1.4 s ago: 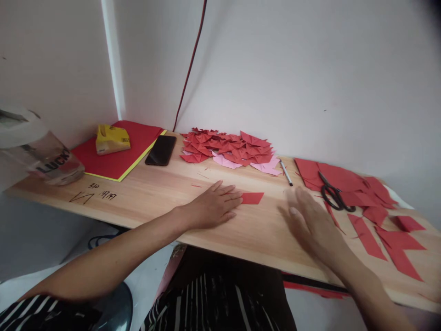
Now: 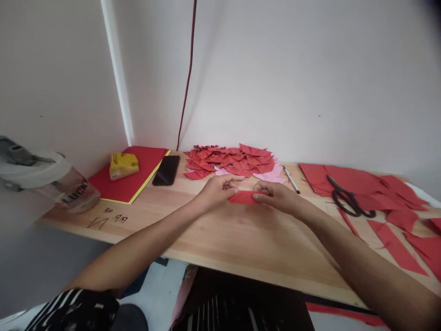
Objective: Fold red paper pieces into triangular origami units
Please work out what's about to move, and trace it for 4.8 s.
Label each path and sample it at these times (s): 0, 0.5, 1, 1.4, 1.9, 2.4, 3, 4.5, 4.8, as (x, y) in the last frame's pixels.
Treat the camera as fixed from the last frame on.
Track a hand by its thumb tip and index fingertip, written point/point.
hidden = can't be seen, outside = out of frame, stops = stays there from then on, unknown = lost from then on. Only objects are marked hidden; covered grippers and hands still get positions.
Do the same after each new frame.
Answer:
folded red paper strip: (245, 197) (246, 189) (244, 188) (243, 189) (244, 190) (246, 190) (245, 192) stops
left hand: (237, 194)/(243, 183) (237, 189)/(235, 184) (235, 187)/(235, 186) (235, 189)/(238, 188) (236, 190)/(239, 189) (242, 195)/(245, 194) (240, 200)/(241, 202) (240, 205)/(243, 207) (239, 206)/(242, 208)
right hand: (252, 199)/(258, 201) (255, 187)/(256, 184) (253, 190)/(253, 185) (252, 191)/(253, 188) (253, 192)/(253, 192) (253, 194)/(252, 196) (249, 200)/(247, 204) (251, 201)/(255, 205) (251, 201)/(253, 204)

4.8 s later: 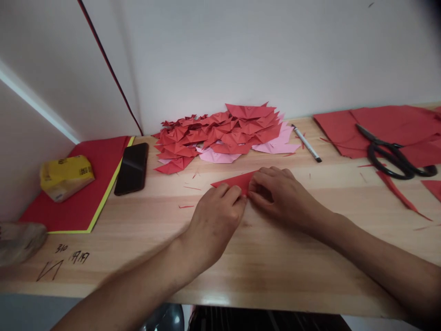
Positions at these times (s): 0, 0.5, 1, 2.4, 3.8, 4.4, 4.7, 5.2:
folded red paper strip: (241, 182) (243, 182) (243, 181) (240, 180) (239, 192) stops
left hand: (239, 205)/(243, 203) (239, 206)/(243, 203) (238, 207)/(241, 205) (241, 193)/(243, 193) (226, 202)/(230, 206) (229, 205)/(236, 198) (231, 207)/(237, 196) (235, 214)/(241, 193)
right hand: (255, 192)/(258, 195) (262, 190)/(250, 188) (269, 205)/(251, 200) (254, 193)/(246, 188) (253, 186)/(255, 194) (255, 185)/(255, 192) (253, 184)/(254, 190) (253, 183)/(245, 183)

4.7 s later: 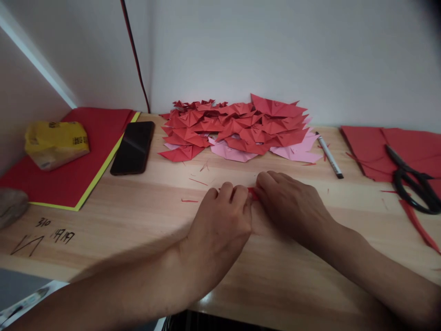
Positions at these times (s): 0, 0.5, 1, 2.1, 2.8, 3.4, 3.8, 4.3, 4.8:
folded red paper strip: (252, 192) (252, 193) (257, 193) (265, 198) (259, 197) (252, 197) (244, 197) (244, 197) (248, 197)
left hand: (239, 209)/(246, 199) (242, 217)/(250, 196) (245, 216)/(249, 195) (253, 240)/(253, 199) (257, 240)/(251, 200) (257, 238)/(252, 199) (255, 236)/(254, 198) stops
right hand: (265, 188)/(265, 195) (266, 188)/(256, 186) (255, 228)/(242, 197) (251, 227)/(244, 197) (279, 224)/(275, 194) (258, 227)/(259, 196) (249, 226)/(247, 191) (246, 220)/(248, 190) (249, 224)/(250, 192)

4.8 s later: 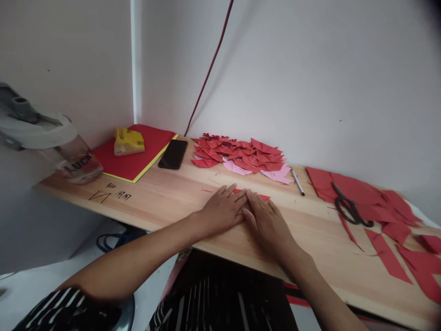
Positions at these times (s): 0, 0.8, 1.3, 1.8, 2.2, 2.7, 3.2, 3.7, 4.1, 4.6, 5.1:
folded red paper strip: (246, 193) (249, 195) (248, 237) (250, 250) (252, 196) stops
left hand: (248, 215)/(249, 195) (250, 217)/(249, 197) (244, 277)/(246, 243) (249, 245)/(247, 247) (249, 190)/(251, 192) (249, 188)/(249, 193) (249, 189)/(244, 195) (248, 189)/(246, 193) (249, 189)/(243, 192) (249, 187)/(242, 192) (248, 189)/(246, 195)
right hand: (245, 210)/(247, 192) (252, 214)/(254, 198) (252, 271)/(248, 240) (255, 248)/(248, 245) (255, 192)/(266, 202) (256, 188)/(260, 200) (256, 190)/(259, 198) (257, 192)/(257, 198) (258, 191)/(262, 199) (259, 189)/(266, 199) (257, 190)/(262, 200)

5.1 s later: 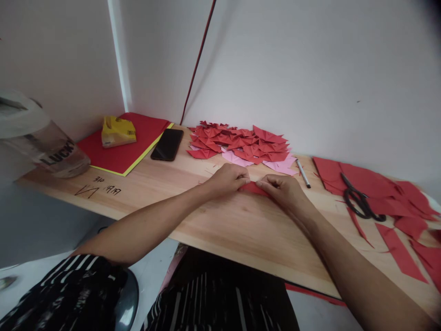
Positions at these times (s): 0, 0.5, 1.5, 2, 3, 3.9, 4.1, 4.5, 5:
folded red paper strip: (252, 188) (252, 187) (258, 183) (260, 183) (253, 185) stops
left hand: (247, 181)/(245, 188) (249, 180)/(245, 187) (248, 177)/(247, 180) (242, 177)/(260, 172) (248, 182)/(248, 187) (248, 180)/(249, 187) (246, 179)/(249, 184) (248, 180)/(248, 186) (250, 186)/(248, 190)
right hand: (257, 183)/(263, 193) (258, 183)/(265, 194) (269, 173)/(265, 188) (264, 179)/(270, 189) (261, 184)/(258, 190) (259, 185)/(259, 193) (261, 185)/(255, 189) (260, 185)/(256, 191) (256, 187)/(259, 195)

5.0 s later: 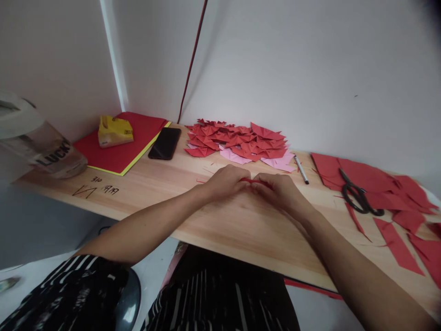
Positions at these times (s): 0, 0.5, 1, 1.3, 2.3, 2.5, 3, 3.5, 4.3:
folded red paper strip: (252, 181) (251, 182) (254, 184) (254, 182) (254, 179) (255, 173) (246, 177) (247, 183) (255, 169)
left hand: (247, 183)/(246, 188) (243, 181)/(240, 187) (247, 183)/(244, 188) (247, 182)/(244, 187) (248, 174)/(235, 184) (249, 166)/(238, 175) (249, 168)/(248, 169) (254, 177)/(248, 176) (245, 174)/(254, 162)
right hand: (254, 184)/(257, 192) (255, 184)/(261, 195) (254, 189)/(261, 195) (256, 186)/(261, 195) (262, 183)/(265, 200) (264, 177)/(263, 196) (263, 172)/(257, 180) (259, 176)/(253, 167) (266, 172)/(258, 165)

